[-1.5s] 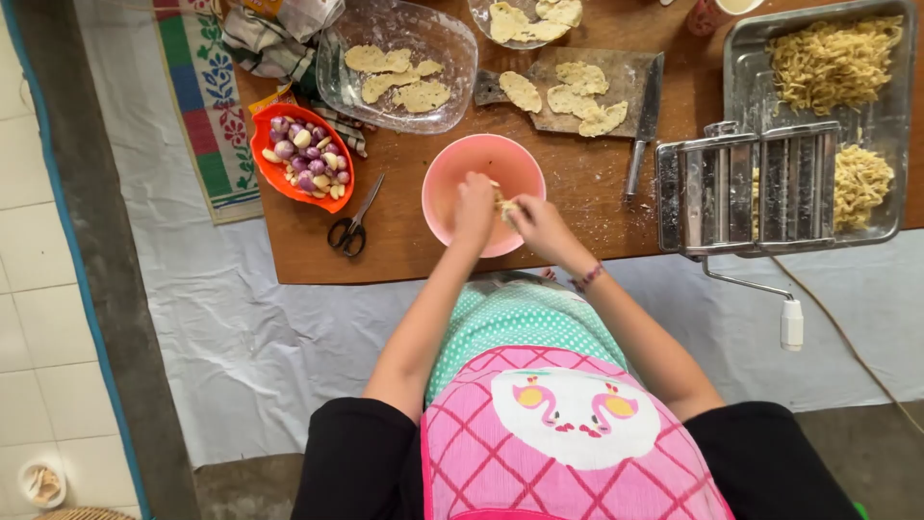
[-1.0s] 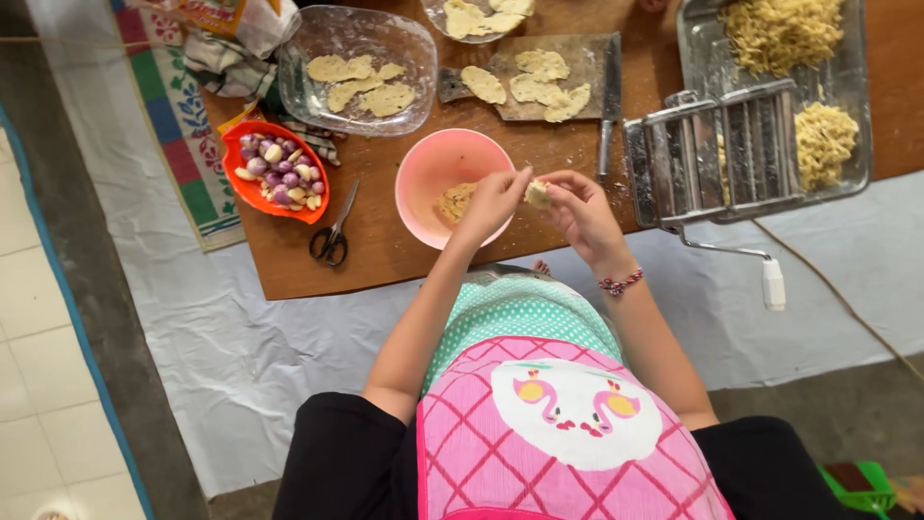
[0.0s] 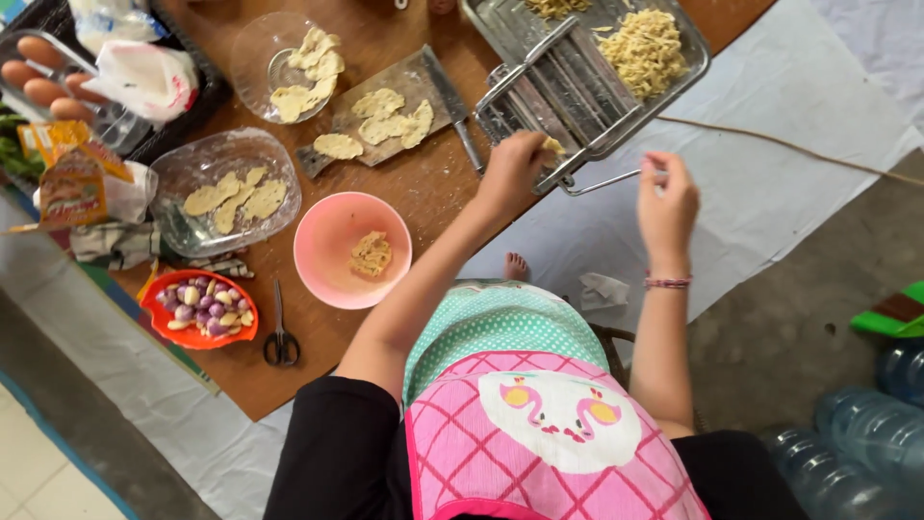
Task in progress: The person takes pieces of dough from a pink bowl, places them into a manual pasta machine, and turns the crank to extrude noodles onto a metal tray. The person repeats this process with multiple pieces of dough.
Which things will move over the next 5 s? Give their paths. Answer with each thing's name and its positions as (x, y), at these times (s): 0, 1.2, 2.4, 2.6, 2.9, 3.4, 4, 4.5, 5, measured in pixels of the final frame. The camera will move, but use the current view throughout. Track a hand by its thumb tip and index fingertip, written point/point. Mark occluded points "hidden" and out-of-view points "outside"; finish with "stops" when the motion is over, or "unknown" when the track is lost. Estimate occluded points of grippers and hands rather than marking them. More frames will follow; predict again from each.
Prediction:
pasta machine crank with white grip: (660, 176) (654, 204) (604, 207) (556, 242) (540, 269) (646, 187) (539, 255) (514, 233) (514, 233)
small dough piece: (553, 146) (527, 139) (515, 134) (510, 139) (500, 145) (484, 158) (462, 170) (416, 225) (315, 219)
left hand: (553, 156)/(545, 155) (496, 135)/(518, 138) (500, 155)/(501, 156) (502, 153)/(500, 154) (507, 143)/(504, 145) (498, 152)/(493, 150) (462, 169)/(461, 160) (393, 212)/(403, 211) (256, 224)/(270, 218)
right hand: (646, 162)/(647, 155) (647, 202)/(655, 210) (597, 203)/(603, 206) (546, 241)/(554, 243) (520, 278)/(532, 287) (633, 187)/(645, 191) (535, 277)/(553, 265) (423, 206)/(408, 206) (304, 215)/(308, 206)

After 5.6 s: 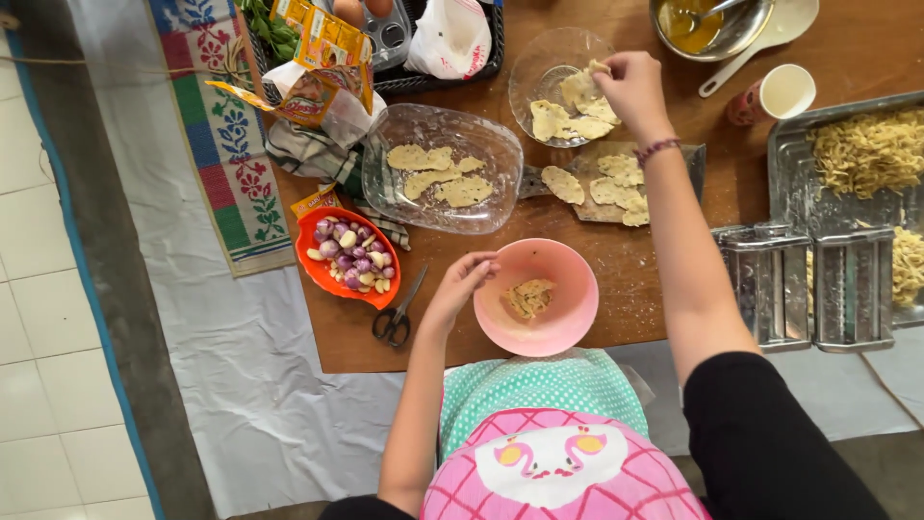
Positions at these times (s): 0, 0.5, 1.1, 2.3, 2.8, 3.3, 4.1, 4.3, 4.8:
large dough lump: (528, 298) (528, 298) (527, 304) (562, 297) (536, 290) hidden hidden hidden (529, 297)
small dough piece: (596, 72) (512, 98) (532, 97) stops
small dough piece: hidden hidden hidden hidden (589, 371) (595, 318) (591, 328) (596, 332) (612, 340)
left hand: (488, 265)/(498, 255) (464, 266)/(477, 260) (529, 302)/(532, 283) (552, 303)/(554, 301) (533, 300)/(528, 304) (620, 343)/(607, 319) (592, 335)/(601, 321) (597, 330)/(603, 323) (622, 340)/(616, 324)
right hand: (587, 72)/(586, 79) (515, 91)/(509, 85) (540, 304)/(535, 294) (585, 340)/(590, 350) (586, 369)/(591, 390) (594, 323)/(589, 320) (601, 334)/(598, 327) (606, 335)/(599, 337) (619, 346)/(619, 331)

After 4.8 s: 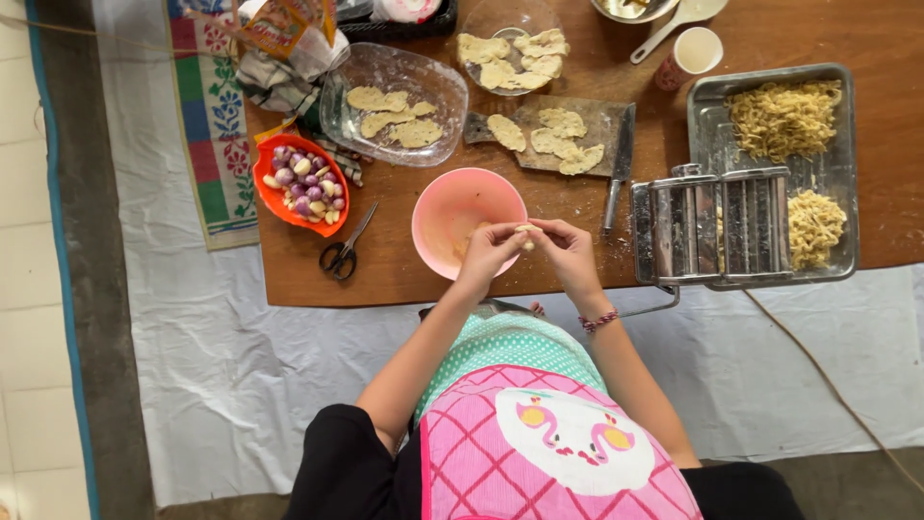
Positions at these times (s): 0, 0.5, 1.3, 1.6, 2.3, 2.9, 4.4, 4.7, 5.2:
pasta machine crank with white grip: (624, 318) (624, 318) (738, 346) (724, 314) (687, 343) (713, 317) (664, 313) stops
small dough piece: (525, 235) (623, 258) (692, 216) (699, 217) (672, 223) (672, 223) (573, 238) (547, 195) (585, 108)
left hand: (532, 232)/(531, 224) (625, 264)/(631, 251) (690, 222)/(698, 225) (678, 216)/(710, 206) (662, 208)/(671, 221) (651, 220)/(649, 220) (586, 220)/(588, 220) (507, 193)/(508, 185) (438, 202)/(444, 201)
right hand: (526, 230)/(527, 218) (686, 277)/(674, 276) (712, 340)/(719, 344) (714, 309)/(717, 314) (666, 333)/(668, 346) (700, 313)/(704, 319) (580, 251)/(580, 220) (555, 197)/(557, 194) (582, 126)/(582, 132)

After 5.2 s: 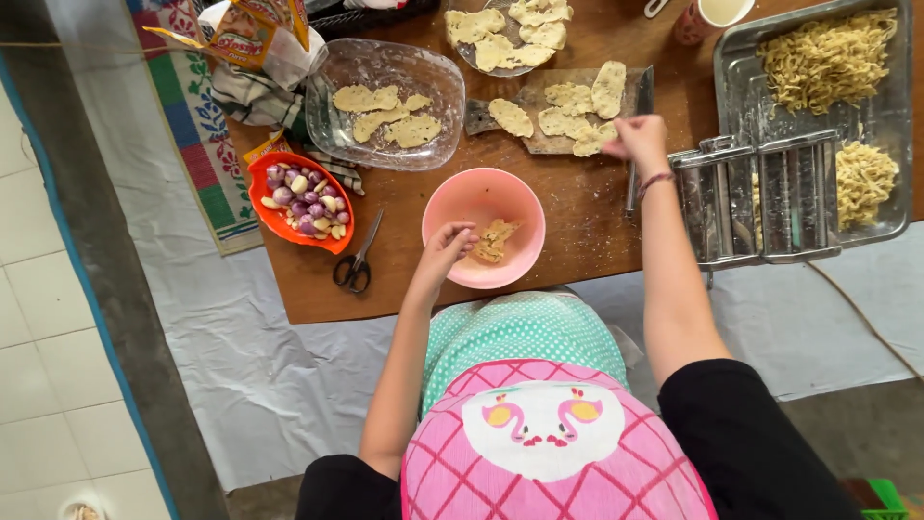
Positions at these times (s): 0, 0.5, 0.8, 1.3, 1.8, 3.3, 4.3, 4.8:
pasta machine crank with white grip: (709, 282) (709, 282) (709, 282) (709, 282) (709, 282) hidden (726, 311) (683, 340)
small dough piece: hidden hidden hidden hidden (529, 232) (737, 296) (747, 210) (732, 199)
left hand: (468, 230)/(473, 225) (510, 255)/(501, 228) (502, 243)/(496, 217) (486, 236)/(485, 233) (502, 233)/(500, 211) (741, 308)/(742, 269) (751, 217)/(757, 212) (722, 192)/(733, 196)
right hand: (613, 118)/(613, 123) (523, 222)/(510, 211) (495, 242)/(492, 222) (487, 240)/(499, 247) (530, 232)/(517, 229) (740, 297)/(744, 284) (698, 320)/(732, 305) (659, 348)/(664, 360)

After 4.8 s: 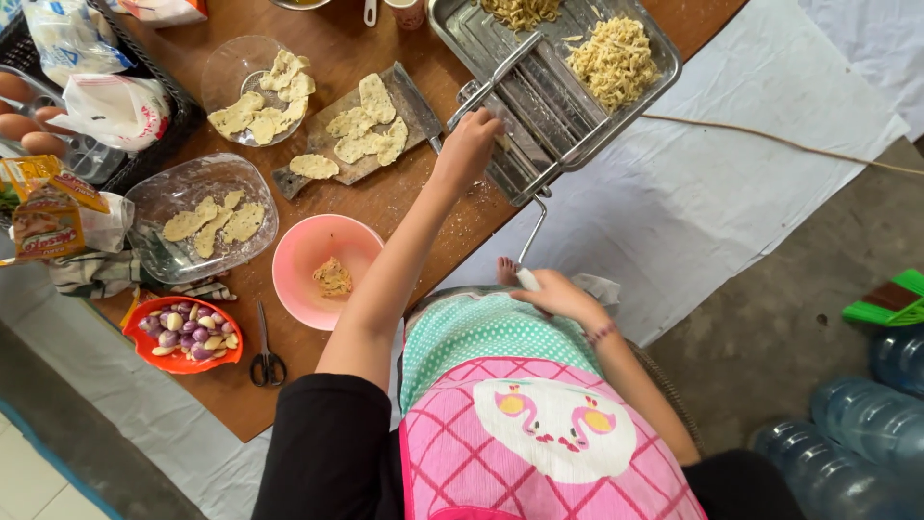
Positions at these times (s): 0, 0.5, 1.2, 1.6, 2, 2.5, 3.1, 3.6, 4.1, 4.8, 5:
pasta machine crank with white grip: (527, 280) (621, 202) (550, 279) (599, 213) (521, 283) (631, 211) (521, 276) (492, 255) stops
small dough piece: (500, 140) (496, 150) (496, 150) (496, 150) (479, 172) (476, 180) (479, 175) (417, 182) (315, 241) (237, 257) (199, 181)
left hand: (490, 139)/(497, 138) (465, 152)/(481, 158) (473, 156)/(486, 158) (484, 162)/(480, 161) (479, 159)/(472, 156) (480, 157)/(474, 153) (484, 161)/(481, 160) (409, 177)/(411, 162) (286, 248)/(280, 220) (211, 274)/(203, 261) (191, 287)/(195, 275)
right hand: (508, 300)/(527, 306) (616, 203)/(621, 203) (542, 297)/(540, 303) (591, 213)/(599, 213) (509, 300)/(531, 314) (609, 223)/(623, 218) (501, 287)/(517, 294) (473, 228)/(474, 220) (315, 226)/(317, 221) (192, 251)/(192, 241) (162, 198)/(160, 186)

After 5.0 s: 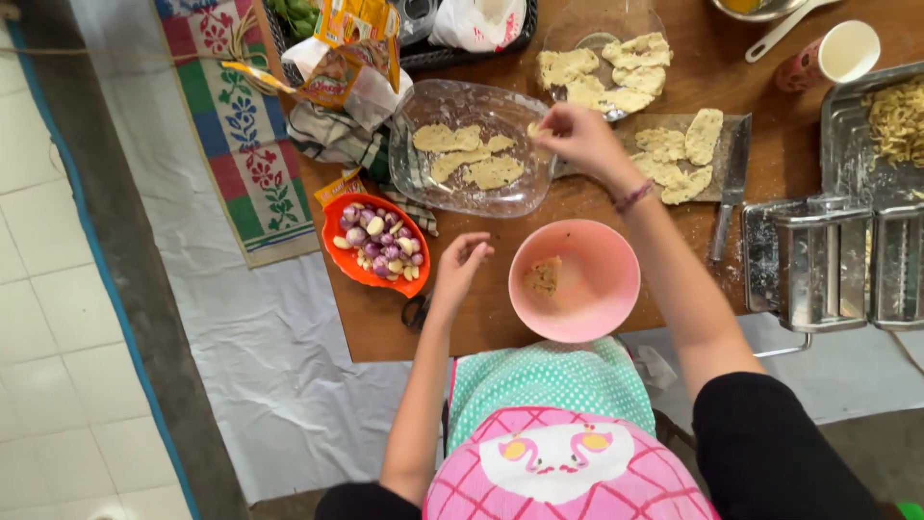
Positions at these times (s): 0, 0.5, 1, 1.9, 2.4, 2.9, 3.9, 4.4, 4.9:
large dough lump: (543, 276) (543, 276) (543, 276) (571, 281) (605, 289) (653, 312) (577, 287) (595, 308) (595, 308)
small dough piece: (539, 137) (633, 35) (628, 46) stops
small dough piece: hidden hidden hidden hidden hidden hidden (788, 315) (816, 348) (897, 379)
left hand: (486, 245)/(489, 233) (472, 249)/(482, 246) (501, 244)/(512, 238) (582, 307)/(585, 264) (633, 299)/(626, 285) (666, 304)/(662, 315) (586, 309)/(563, 288) (794, 334)/(769, 345) (904, 391)/(885, 375)
right hand: (531, 151)/(536, 137) (657, 17)/(650, 13) (571, 210)/(562, 209) (585, 280)/(589, 284) (645, 259)/(619, 270) (720, 284)/(698, 319) (815, 310)/(801, 291) (817, 348)/(828, 318) (873, 401)/outside

